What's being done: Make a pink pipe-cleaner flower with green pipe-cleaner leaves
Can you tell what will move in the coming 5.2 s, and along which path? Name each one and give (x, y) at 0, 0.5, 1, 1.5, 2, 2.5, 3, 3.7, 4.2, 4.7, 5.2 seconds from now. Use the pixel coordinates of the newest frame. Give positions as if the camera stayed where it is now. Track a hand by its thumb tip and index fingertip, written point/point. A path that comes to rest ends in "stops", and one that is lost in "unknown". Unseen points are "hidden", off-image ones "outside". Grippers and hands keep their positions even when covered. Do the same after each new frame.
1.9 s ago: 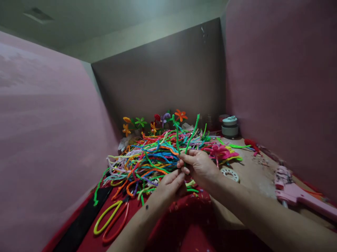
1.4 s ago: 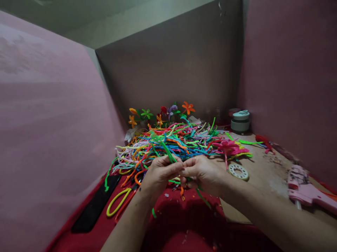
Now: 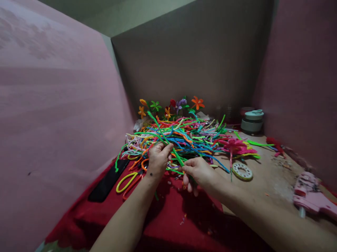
bunch of green pipe cleaners: (175, 154) (174, 152) (184, 152) (187, 152) (188, 158) (186, 154) (185, 153) (181, 160) (179, 161) (179, 154) (181, 158)
left hand: (174, 144)/(169, 152) (176, 145)/(168, 152) (184, 148)/(182, 155) (185, 153)/(186, 153) (184, 159)/(188, 157) (186, 156)/(187, 158) (185, 154)/(182, 158) (183, 156)/(179, 163) (180, 164)/(183, 168) (182, 158)/(182, 163) (186, 158)/(177, 158)
right hand: (180, 168)/(181, 174) (180, 158)/(177, 159) (185, 154)/(187, 158) (188, 154)/(189, 156) (188, 157)/(190, 160) (188, 157)/(190, 158) (187, 158)/(190, 159) (188, 161)/(185, 165) (183, 162)/(186, 164) (183, 159)/(187, 162) (187, 167)/(184, 173)

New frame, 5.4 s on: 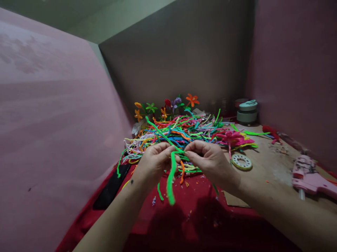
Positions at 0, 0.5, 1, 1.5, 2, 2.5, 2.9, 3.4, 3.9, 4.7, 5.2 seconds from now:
bunch of green pipe cleaners: (179, 151) (181, 147) (181, 150) (182, 153) (180, 154) (181, 154) (180, 154) (183, 164) (186, 162) (187, 162) (188, 165)
left hand: (178, 149)/(177, 156) (181, 152)/(180, 159) (181, 149)/(176, 157) (179, 149)/(177, 157) (177, 145)/(172, 152) (179, 147)/(175, 154) (175, 147)/(171, 153) (182, 156)/(181, 162) (182, 150)/(181, 157) (183, 150)/(181, 158) (182, 148)/(182, 153)
right hand: (186, 153)/(186, 158) (184, 154)/(188, 157) (183, 153)/(184, 157) (182, 160)/(184, 162) (184, 169)/(195, 171) (181, 160)/(185, 169) (183, 164)/(185, 170) (186, 155)/(181, 152) (184, 157)/(186, 163) (183, 158)/(184, 164) (181, 159)/(184, 164)

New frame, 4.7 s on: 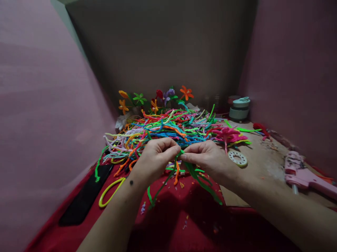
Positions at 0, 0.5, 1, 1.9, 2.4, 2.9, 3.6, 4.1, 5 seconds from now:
bunch of green pipe cleaners: (186, 162) (187, 165) (185, 164) (182, 160) (183, 157) (181, 157) (182, 155) (182, 156) (184, 157)
left hand: (181, 148)/(178, 157) (179, 146)/(179, 151) (175, 147)/(175, 150) (177, 141)/(175, 151) (185, 147)/(180, 155) (183, 145)/(174, 154) (184, 143)/(181, 149) (185, 143)/(180, 149) (187, 146)/(175, 155)
right hand: (182, 158)/(182, 165) (179, 158)/(182, 164) (179, 163)/(179, 167) (180, 164)/(181, 168) (182, 161)/(181, 164) (181, 158)/(182, 163) (182, 161)/(183, 162) (182, 161)/(182, 161) (182, 158)/(183, 163)

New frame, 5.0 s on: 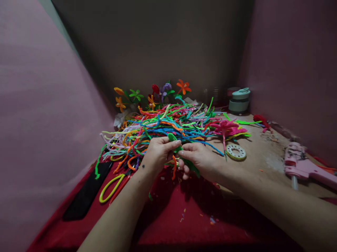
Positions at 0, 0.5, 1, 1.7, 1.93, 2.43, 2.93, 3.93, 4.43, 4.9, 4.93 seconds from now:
bunch of green pipe cleaners: (180, 153) (177, 147) (175, 147) (174, 147) (174, 146) (175, 147) (174, 149) (179, 149) (181, 150) (185, 156) (186, 156)
left hand: (182, 141)/(171, 150) (177, 136)/(172, 141) (172, 134)/(167, 142) (169, 132)/(164, 140) (168, 132)/(163, 139) (169, 133)/(166, 135) unknown

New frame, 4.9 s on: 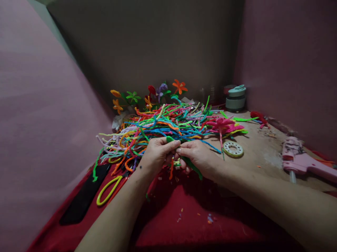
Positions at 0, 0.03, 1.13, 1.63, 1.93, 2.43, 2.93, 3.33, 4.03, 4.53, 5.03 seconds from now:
bunch of green pipe cleaners: (181, 155) (181, 155) (170, 144) (180, 155) (181, 153) (177, 147) (176, 144) (176, 145) (177, 139) (179, 143) (181, 148)
left hand: (181, 141)/(175, 151) (180, 141)/(174, 150) (157, 128)/(157, 131) (180, 157)/(183, 162) (181, 160)/(181, 168) (172, 148)/(173, 153) (170, 145)/(171, 147) (172, 147)/(174, 151) (172, 141)/(173, 142) (176, 148)/(177, 156) (177, 148)/(177, 153)
right hand: (176, 151)/(177, 158) (176, 151)/(176, 158) (176, 154)/(175, 161) (180, 163)/(181, 171) (181, 166)/(183, 174) (178, 144)/(182, 151) (180, 146)/(185, 153) (181, 148)/(181, 153) (178, 145)/(179, 151) (181, 145)/(182, 151) (185, 149)/(184, 152)

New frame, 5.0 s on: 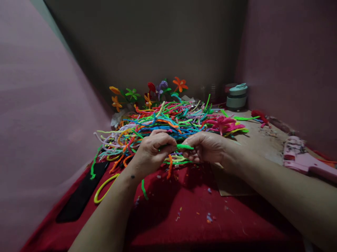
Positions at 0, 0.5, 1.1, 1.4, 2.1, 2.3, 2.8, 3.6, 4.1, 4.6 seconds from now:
bunch of green pipe cleaners: (180, 146) (177, 148) (171, 131) (164, 134) (171, 139) (173, 139) (175, 145) (175, 145) (177, 151) (177, 152)
left hand: (177, 147)/(177, 151) (175, 148)/(176, 155) (157, 126)/(152, 122) (178, 138)/(174, 146) (179, 139)/(175, 141) (180, 138)/(176, 142) (173, 135)/(167, 144) (171, 133)/(172, 134) (176, 137)/(174, 144) (174, 139)/(174, 146)
right hand: (185, 148)/(184, 150) (179, 151)/(179, 157) (184, 140)/(184, 146) (180, 146)/(180, 152) (177, 148)/(180, 155) (178, 148)/(182, 155) (177, 152)/(181, 157) (176, 153)/(177, 158) (174, 150)/(175, 158) (175, 154)/(180, 163)

